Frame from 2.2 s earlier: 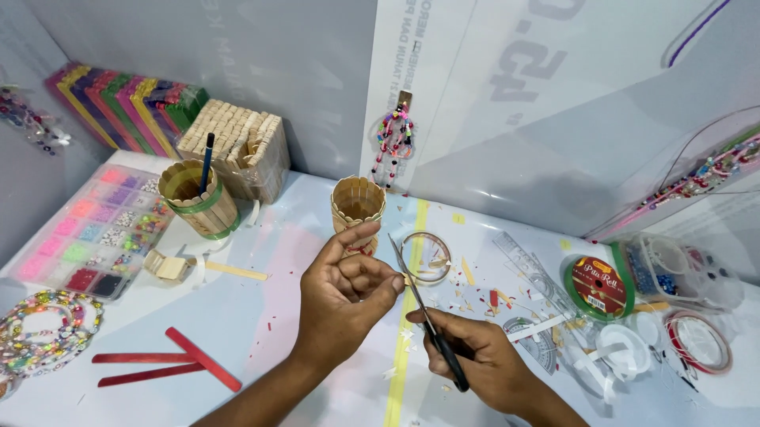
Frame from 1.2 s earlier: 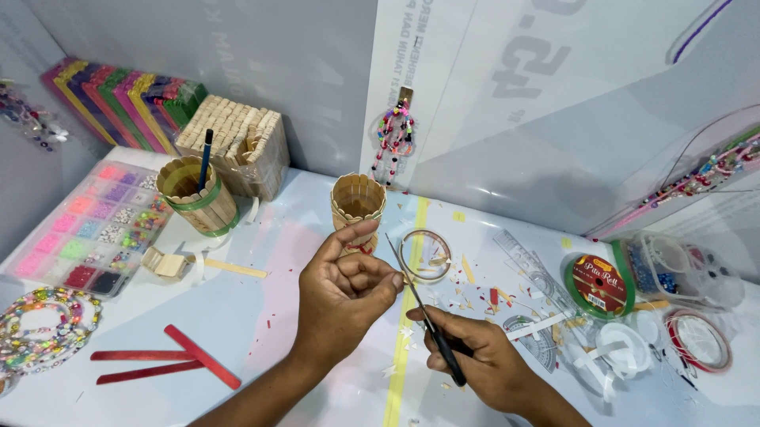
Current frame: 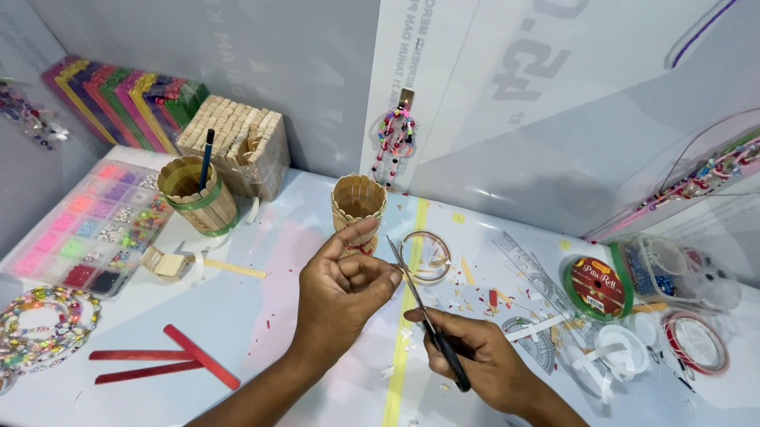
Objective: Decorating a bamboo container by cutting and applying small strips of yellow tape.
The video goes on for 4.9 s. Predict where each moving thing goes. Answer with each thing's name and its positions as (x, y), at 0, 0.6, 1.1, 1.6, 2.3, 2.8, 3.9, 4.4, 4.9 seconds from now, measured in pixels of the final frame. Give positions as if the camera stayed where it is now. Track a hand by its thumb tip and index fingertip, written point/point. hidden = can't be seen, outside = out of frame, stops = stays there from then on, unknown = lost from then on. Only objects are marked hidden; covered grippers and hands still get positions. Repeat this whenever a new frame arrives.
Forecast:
black-handled scissors: (429, 323) hidden (431, 310) (437, 313) (476, 323) (478, 329) (491, 322) (484, 322) (484, 317)
small pale yellow craft stick piece: (403, 272) (401, 282) (401, 285) (407, 284) (409, 289) (407, 295) stops
left hand: (398, 275)/(375, 224) (398, 284)/(384, 221) (400, 287)/(387, 224) (400, 282)/(388, 222) (403, 285)/(411, 234) (403, 291)/(416, 241) stops
right hand: (430, 349)/(407, 314) (447, 364)/(420, 325) (447, 365)/(419, 327) (444, 365)/(419, 327) (442, 371)/(415, 331) (439, 381)/(413, 342) stops

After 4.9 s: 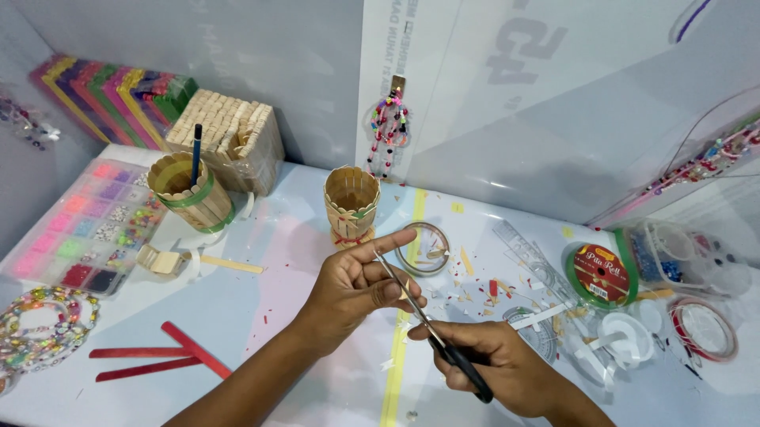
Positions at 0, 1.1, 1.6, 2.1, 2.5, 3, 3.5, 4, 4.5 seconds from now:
black-handled scissors: (433, 333) (436, 334) (444, 339) (457, 354) (502, 280) (475, 286) (435, 258) stops
small pale yellow craft stick piece: (404, 291) (403, 291) (403, 297) (391, 275) (385, 271) (383, 268) (389, 271) (404, 265) (402, 269)
clear and yellow utility knife: (500, 387) (500, 387) (500, 387) (500, 387) (500, 387) (500, 387) (439, 332) (454, 307) (437, 294)
left hand: (402, 287)/(412, 234) (400, 286)/(410, 235) (404, 294)/(412, 238) (387, 272)/(388, 219) (380, 271)/(383, 231) (380, 269)/(378, 234) (387, 272)/(387, 237) (397, 264)/(399, 240) (396, 268)/(398, 238)
right hand: (440, 377)/(410, 334) (445, 375)/(413, 334) (465, 375)/(413, 339) (468, 396)/(426, 362) (508, 310)/(493, 275) (483, 301)/(483, 292) (447, 348)/(456, 342) (453, 313)/(443, 296) (441, 304)/(432, 280)

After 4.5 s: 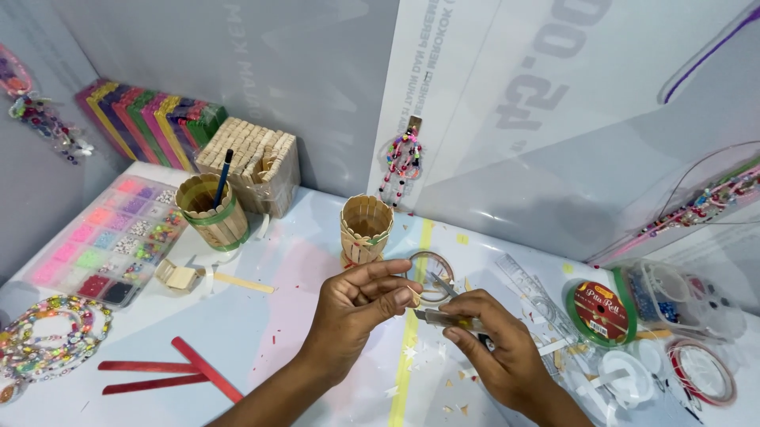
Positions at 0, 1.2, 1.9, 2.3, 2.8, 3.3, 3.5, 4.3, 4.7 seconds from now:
left hand: (410, 295)/(411, 265) (415, 299)/(416, 267) (415, 299)/(418, 266) (416, 302)/(418, 268) (418, 303)/(419, 270) (418, 302)/(420, 272) (418, 301)/(418, 272) (415, 298)/(418, 274) (406, 301)/(423, 280)
right hand: (451, 331)/(442, 308) (455, 325)/(446, 304) (456, 321)/(449, 301) (458, 320)/(451, 299) (457, 319)/(450, 300) (456, 317)/(452, 302) (456, 316)/(451, 298) (460, 315)/(453, 297) (466, 318)/(457, 303)

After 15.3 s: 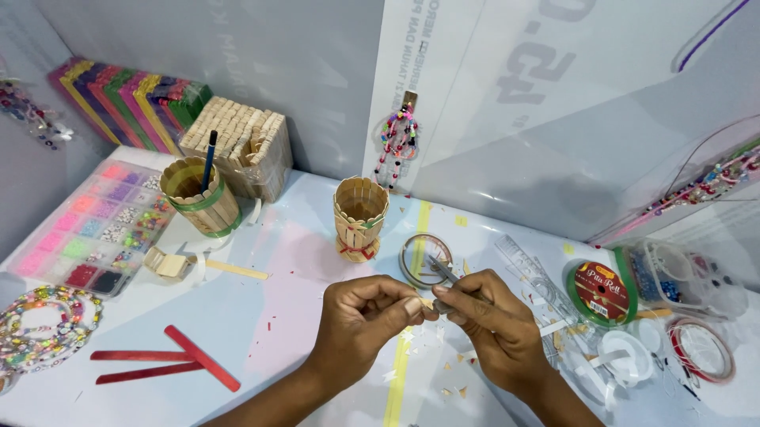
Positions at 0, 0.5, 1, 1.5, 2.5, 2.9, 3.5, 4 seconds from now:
clear and yellow utility knife: (446, 306) (489, 313) (481, 328) (479, 307) (444, 309) (443, 312) (457, 309) (445, 310)
right hand: (454, 312)/(440, 289) (455, 311)/(448, 297) (433, 318)/(438, 311) (478, 310)/(441, 287) (455, 316)/(433, 297) (452, 318)/(431, 303) (466, 317)/(445, 293) (455, 321)/(440, 288)

